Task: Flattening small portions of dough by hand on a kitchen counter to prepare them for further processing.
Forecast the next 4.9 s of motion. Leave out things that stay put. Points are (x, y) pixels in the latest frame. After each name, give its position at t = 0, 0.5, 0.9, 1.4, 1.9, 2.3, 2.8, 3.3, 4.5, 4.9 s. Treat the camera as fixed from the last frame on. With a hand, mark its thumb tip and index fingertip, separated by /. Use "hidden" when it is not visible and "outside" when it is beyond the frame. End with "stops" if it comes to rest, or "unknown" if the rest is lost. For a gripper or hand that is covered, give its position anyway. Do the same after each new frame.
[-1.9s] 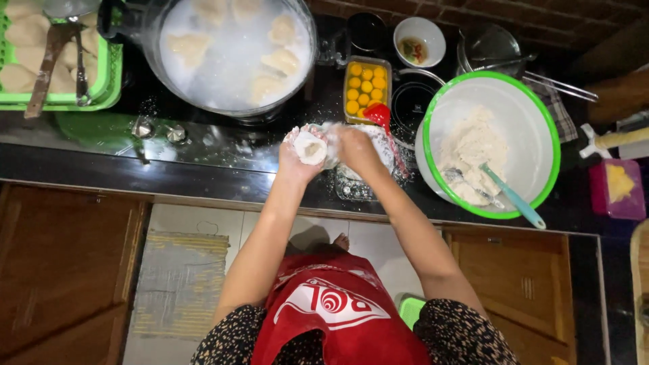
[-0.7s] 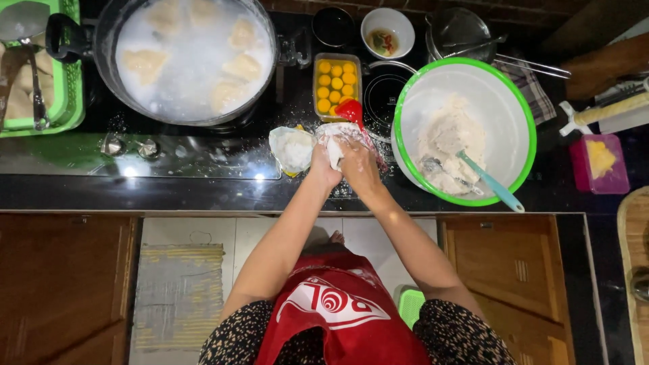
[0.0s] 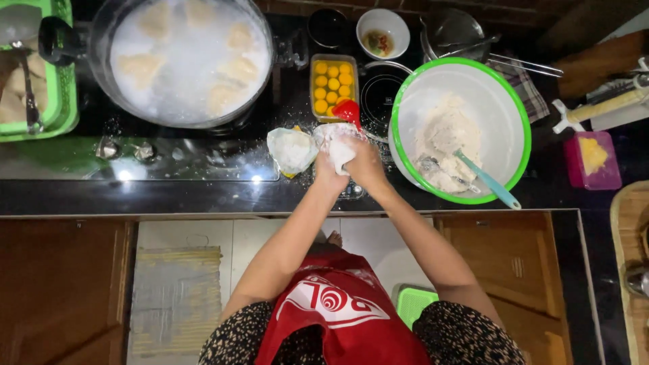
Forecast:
white dough dumpling: (341, 155) (338, 170) (340, 174) (339, 167) (325, 155) (316, 151) (310, 148) (310, 147) (319, 123) (321, 116)
red plastic ladle: (354, 119) (354, 119) (354, 119) (354, 119) (356, 118) (359, 111) (352, 101) (345, 105) (363, 67) (369, 48)
egg yolk: hidden hidden hidden hidden hidden hidden hidden hidden (346, 69) (352, 49)
left hand: (330, 131)/(349, 127) (327, 143)/(344, 138) (329, 148)/(344, 142) (329, 153)/(342, 146) (315, 144)/(326, 137) (305, 142)/(318, 134) (299, 138)/(310, 131) (300, 137)/(310, 129) (305, 113)/(318, 105) (307, 112)/(319, 100)
right hand: (344, 159)/(337, 139) (351, 167)/(341, 163) (347, 166)/(338, 167) (377, 151)/(372, 140) (373, 148)/(372, 129) (371, 148)/(373, 131) (380, 125)/(374, 112) (371, 123)/(366, 116) (404, 71)/(410, 69) (409, 52)/(413, 60)

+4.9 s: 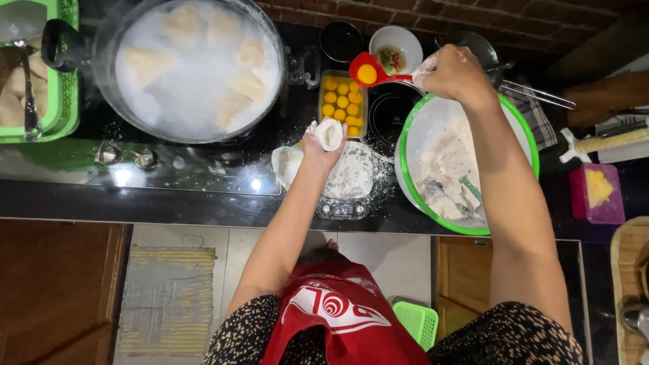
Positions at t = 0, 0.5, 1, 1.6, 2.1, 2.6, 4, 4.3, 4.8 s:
white dough dumpling: (329, 134) (330, 132) (330, 131) (326, 135) (321, 145) (319, 159) (333, 172) stops
red plastic ladle: (385, 76) (377, 81) (363, 112) (360, 118) (370, 123) (365, 139) (361, 128) stops
egg yolk: (367, 74) (355, 79) (339, 110) (327, 134) (321, 145) (319, 159) (330, 175) stops
left hand: (315, 129)/(328, 117) (315, 127)/(328, 119) (314, 119)/(330, 112) (313, 124)/(328, 119) (307, 136)/(322, 130) (300, 150)/(318, 141) (321, 159)/(335, 154) (323, 159)/(339, 154) (327, 154)/(344, 151)
right hand: (426, 82)/(429, 91) (423, 89)/(440, 97) (395, 126)/(391, 121) (390, 135)/(386, 130) (386, 151)/(383, 139) (378, 168)/(384, 154) (347, 173)/(342, 159) (349, 174)/(346, 160) (343, 183)/(335, 164)

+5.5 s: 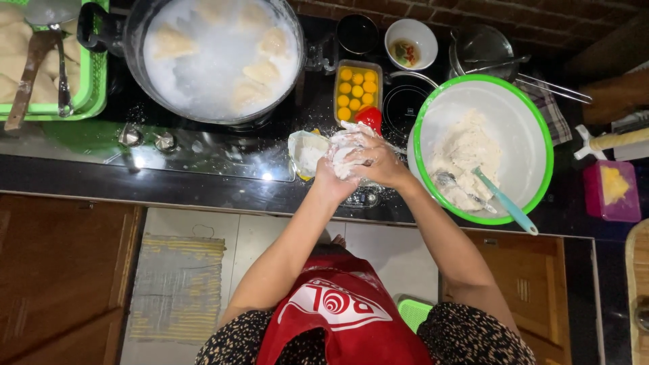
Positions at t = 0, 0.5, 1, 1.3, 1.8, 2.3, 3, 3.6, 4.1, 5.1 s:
white dough dumpling: (345, 161) (344, 163) (340, 158) (331, 154) (301, 144) (279, 127) (205, 65) hidden hidden hidden
metal spoon: (457, 187) (457, 187) (457, 187) (457, 187) (457, 187) (457, 187) (457, 187) (457, 187) (457, 187) (462, 201)
left hand: (337, 143)/(353, 140) (337, 145)/(353, 141) (331, 142)/(346, 138) (317, 141)/(333, 136) (293, 130)/(309, 123) (265, 110)/(281, 103) (180, 45)/(190, 40) (217, 47)/(212, 31) (359, 129)/(355, 111) (425, 172)/(393, 149)
right hand: (348, 171)/(346, 159) (350, 171)/(347, 153) (354, 162)/(352, 144) (349, 159)/(348, 136) (305, 147)/(305, 131) (273, 135)/(266, 97) (312, 120)/(312, 101) (367, 113)/(366, 97) (483, 194)/(490, 186) (478, 194)/(478, 199)

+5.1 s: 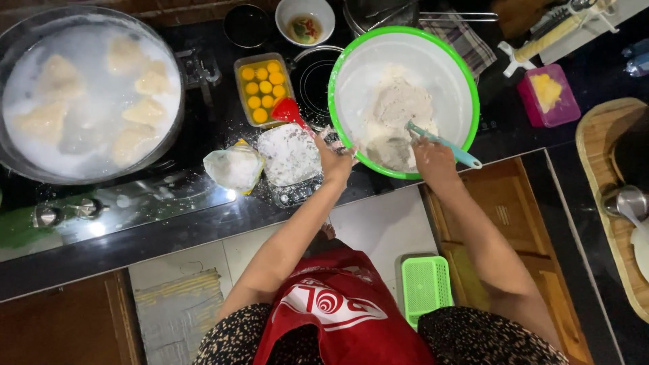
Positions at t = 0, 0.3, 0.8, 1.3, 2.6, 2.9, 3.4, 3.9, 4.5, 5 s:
metal spoon: (406, 157) (398, 157) (388, 154) (390, 140) (309, 138) (297, 143) (299, 145) (307, 141) stops
scooped lump of dough: hidden hidden (373, 151) (375, 138) (283, 153) (279, 161) (278, 162) (282, 167) stops
left hand: (354, 146)/(318, 133) (353, 143)/(319, 129) (349, 146)/(314, 134) (347, 145)/(311, 135) (280, 191)/(280, 158) (295, 189)/(303, 157) (294, 175)/(306, 153) (285, 175)/(292, 146) (285, 179)/(287, 138) (283, 183)/(285, 141)
right hand: (419, 145)/(421, 149) (407, 157)/(411, 160) (400, 157)/(396, 151) (405, 143)/(402, 139) (322, 141)/(321, 135) (307, 140)/(311, 140) (311, 139)/(316, 145) (323, 141)/(326, 146) (328, 142)/(327, 137) (331, 142)/(330, 136)

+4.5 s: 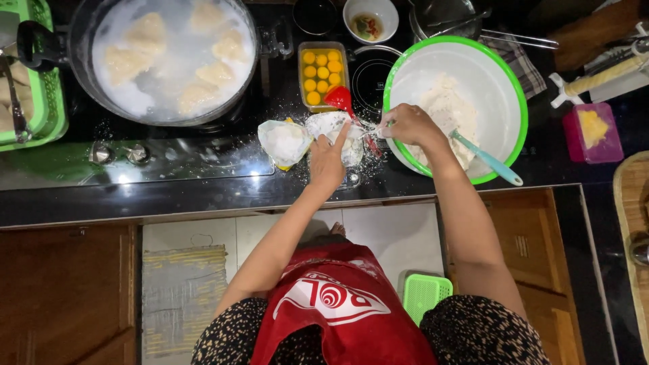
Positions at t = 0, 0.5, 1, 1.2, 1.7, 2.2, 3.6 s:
metal spoon: (366, 130) (368, 127) (449, 130) (446, 141) (436, 156) (448, 135) (412, 127)
left hand: (334, 162)/(347, 123) (331, 165)/(345, 125) (331, 164)/(331, 126) (333, 166)/(332, 129) (335, 166)/(331, 129) (335, 165)/(331, 129) (335, 169)/(341, 128)
right hand: (385, 134)/(383, 130) (388, 135)/(387, 130) (466, 140)/(471, 133) (467, 137)/(467, 145) (456, 154)/(456, 157) (470, 140)/(465, 142) (439, 133)/(431, 134)

